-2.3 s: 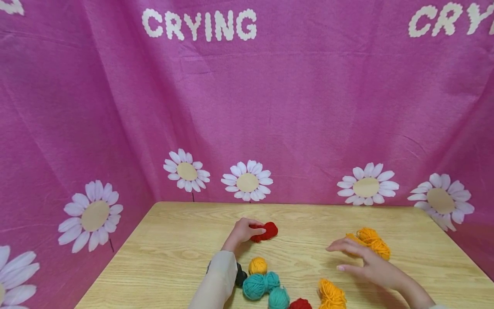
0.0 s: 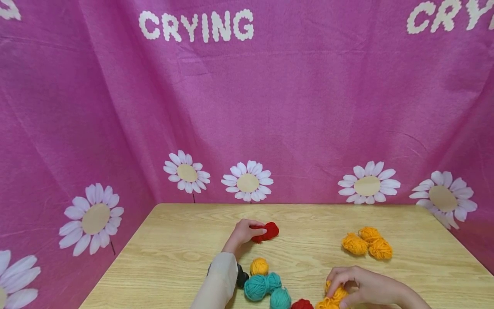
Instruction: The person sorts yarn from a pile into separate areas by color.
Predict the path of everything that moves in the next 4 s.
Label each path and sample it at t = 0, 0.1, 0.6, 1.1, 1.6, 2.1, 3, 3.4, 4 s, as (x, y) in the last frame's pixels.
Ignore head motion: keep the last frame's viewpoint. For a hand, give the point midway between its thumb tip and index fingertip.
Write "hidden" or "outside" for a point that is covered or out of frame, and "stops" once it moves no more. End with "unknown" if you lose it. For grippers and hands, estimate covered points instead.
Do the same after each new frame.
loose orange yarn skein: (332, 300) (332, 299) (340, 291) (352, 278) (358, 270) (363, 264) stops
right hand: (334, 292) (334, 291) (341, 279) (352, 267) (359, 259) (363, 255) stops

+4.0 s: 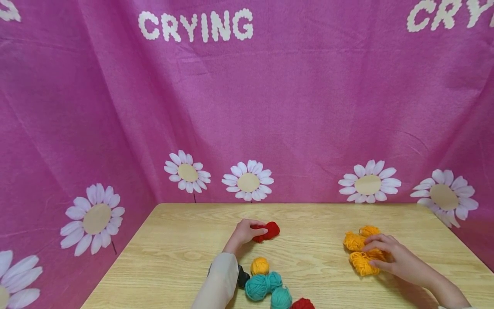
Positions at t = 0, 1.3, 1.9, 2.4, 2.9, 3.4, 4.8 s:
left hand: (269, 225) (263, 219) (275, 221) (289, 239) (299, 261) (310, 289) (309, 307)

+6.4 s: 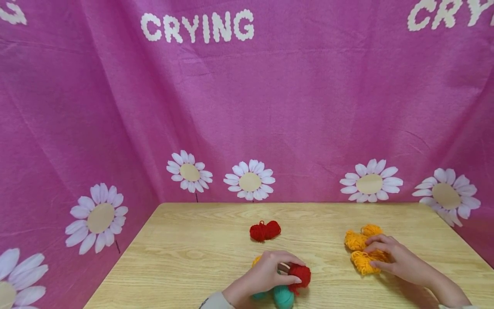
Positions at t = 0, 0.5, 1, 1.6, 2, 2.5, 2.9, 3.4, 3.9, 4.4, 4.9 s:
red yarn ball: (299, 276) (291, 263) (279, 247) (271, 244) stops
left hand: (304, 268) (295, 253) (284, 238) (276, 233) (274, 232) (273, 232) (271, 233) stops

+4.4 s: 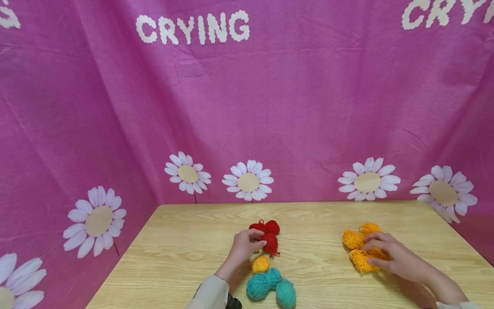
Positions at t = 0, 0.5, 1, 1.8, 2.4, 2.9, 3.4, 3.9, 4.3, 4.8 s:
right hand: (361, 252) (355, 249) (332, 254) (303, 253) (275, 258) (260, 261) (259, 263) (263, 264) (260, 263) (259, 264)

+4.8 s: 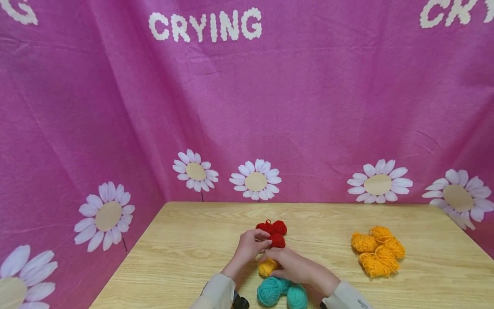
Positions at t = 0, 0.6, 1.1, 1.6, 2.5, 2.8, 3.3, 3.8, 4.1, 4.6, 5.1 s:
small yellow yarn ball: (268, 268) (268, 266) (279, 258) (303, 245) (342, 241) (346, 244) (348, 247) stops
left hand: (274, 237) (273, 236) (273, 236) (273, 237) (272, 237) (272, 237) (272, 237) (266, 239) (268, 244) (276, 258) (282, 274)
right hand: (266, 265) (266, 263) (278, 257) (300, 242) (338, 240) (342, 241) (344, 245) stops

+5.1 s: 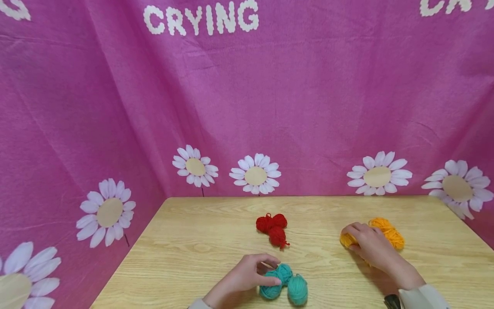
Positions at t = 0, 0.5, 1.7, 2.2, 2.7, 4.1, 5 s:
teal yarn skein with pinched waist: (275, 282) (274, 283) (256, 261) (243, 251) (229, 243) (204, 235) (204, 237)
left hand: (282, 266) (283, 269) (262, 246) (248, 236) (234, 229) (207, 223) (208, 226)

